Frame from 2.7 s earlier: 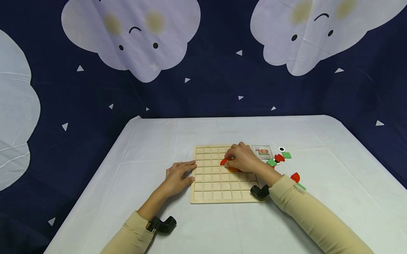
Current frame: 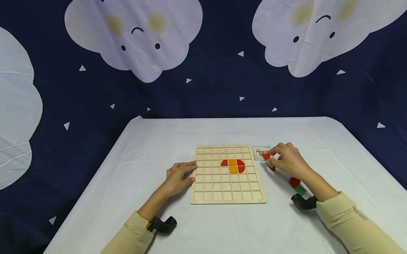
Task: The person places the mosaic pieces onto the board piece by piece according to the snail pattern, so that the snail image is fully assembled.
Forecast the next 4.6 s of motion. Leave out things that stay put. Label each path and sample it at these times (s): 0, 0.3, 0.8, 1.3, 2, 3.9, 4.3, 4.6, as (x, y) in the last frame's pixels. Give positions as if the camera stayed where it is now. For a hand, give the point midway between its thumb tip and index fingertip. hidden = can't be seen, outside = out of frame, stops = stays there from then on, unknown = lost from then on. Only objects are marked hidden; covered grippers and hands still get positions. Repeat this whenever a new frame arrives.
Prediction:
red quarter-circle mosaic piece: (266, 156) (249, 160) (228, 166) (225, 168) stops
green square mosaic piece: (270, 164) (270, 164) (270, 164) (270, 164) (270, 164) (271, 164) (263, 163) (250, 166)
right hand: (269, 158) (252, 162) (230, 168) (226, 170) (226, 171) (273, 165) (265, 164) (253, 168)

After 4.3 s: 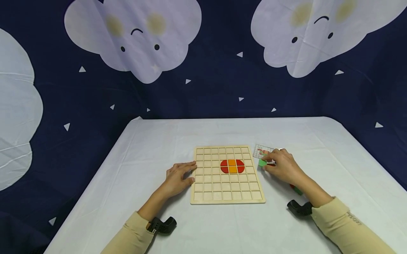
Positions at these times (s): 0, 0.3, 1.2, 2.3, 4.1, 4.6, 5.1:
green square mosaic piece: (262, 163) (250, 166) (234, 176) stops
red quarter-circle mosaic piece: (281, 159) (281, 159) (281, 159) hidden (280, 158) (273, 160) (255, 170)
right hand: (264, 164) (252, 168) (235, 178) (265, 163) (281, 160) (274, 160) (256, 171)

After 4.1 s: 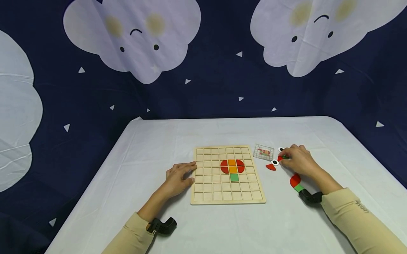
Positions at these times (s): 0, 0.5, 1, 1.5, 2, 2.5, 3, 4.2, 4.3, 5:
red quarter-circle mosaic piece: (280, 158) (273, 160) (255, 170) (244, 175) stops
green square mosaic piece: (285, 155) (285, 155) (285, 155) (285, 155) (285, 155) (285, 155) (285, 155) (285, 156) (285, 156) (269, 158)
right hand: (282, 160) (274, 160) (256, 171) (244, 176) (243, 178) (251, 170) (274, 156) (287, 157) (288, 158) (274, 160)

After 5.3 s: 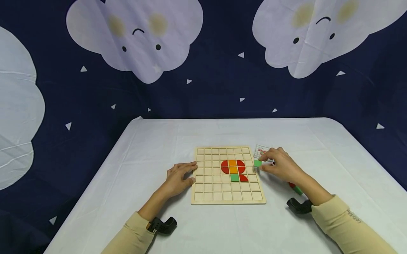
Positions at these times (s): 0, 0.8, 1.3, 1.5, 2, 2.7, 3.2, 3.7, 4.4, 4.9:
green square mosaic piece: (258, 163) (228, 175) (226, 177) stops
red quarter-circle mosaic piece: (271, 168) (271, 168) (271, 168) (271, 168) (271, 168) (271, 168) (271, 168) (271, 169) (258, 167) (233, 172)
right hand: (262, 165) (231, 178) (228, 179) (228, 179) (233, 176) (262, 167) (269, 168) (274, 170) (261, 169) (234, 175)

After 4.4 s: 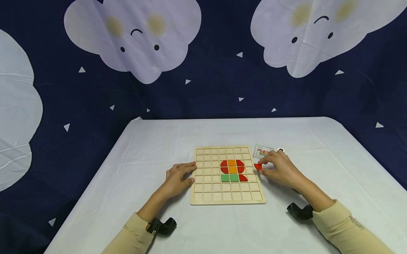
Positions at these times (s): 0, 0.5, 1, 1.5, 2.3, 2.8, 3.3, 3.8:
red quarter-circle mosaic piece: (258, 167) (232, 172) (218, 177) stops
right hand: (261, 168) (233, 175) (220, 180) (218, 180) (221, 179) (251, 174) (281, 180) (299, 190)

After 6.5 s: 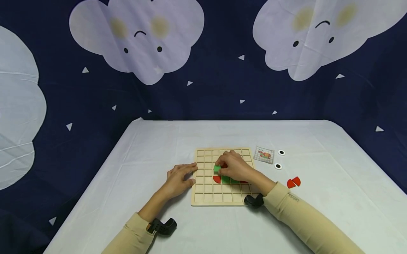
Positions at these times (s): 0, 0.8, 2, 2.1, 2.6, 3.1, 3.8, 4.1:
right hand: (217, 170) (216, 173) (274, 173) (277, 173) (298, 180) (300, 184) (295, 181) (293, 178)

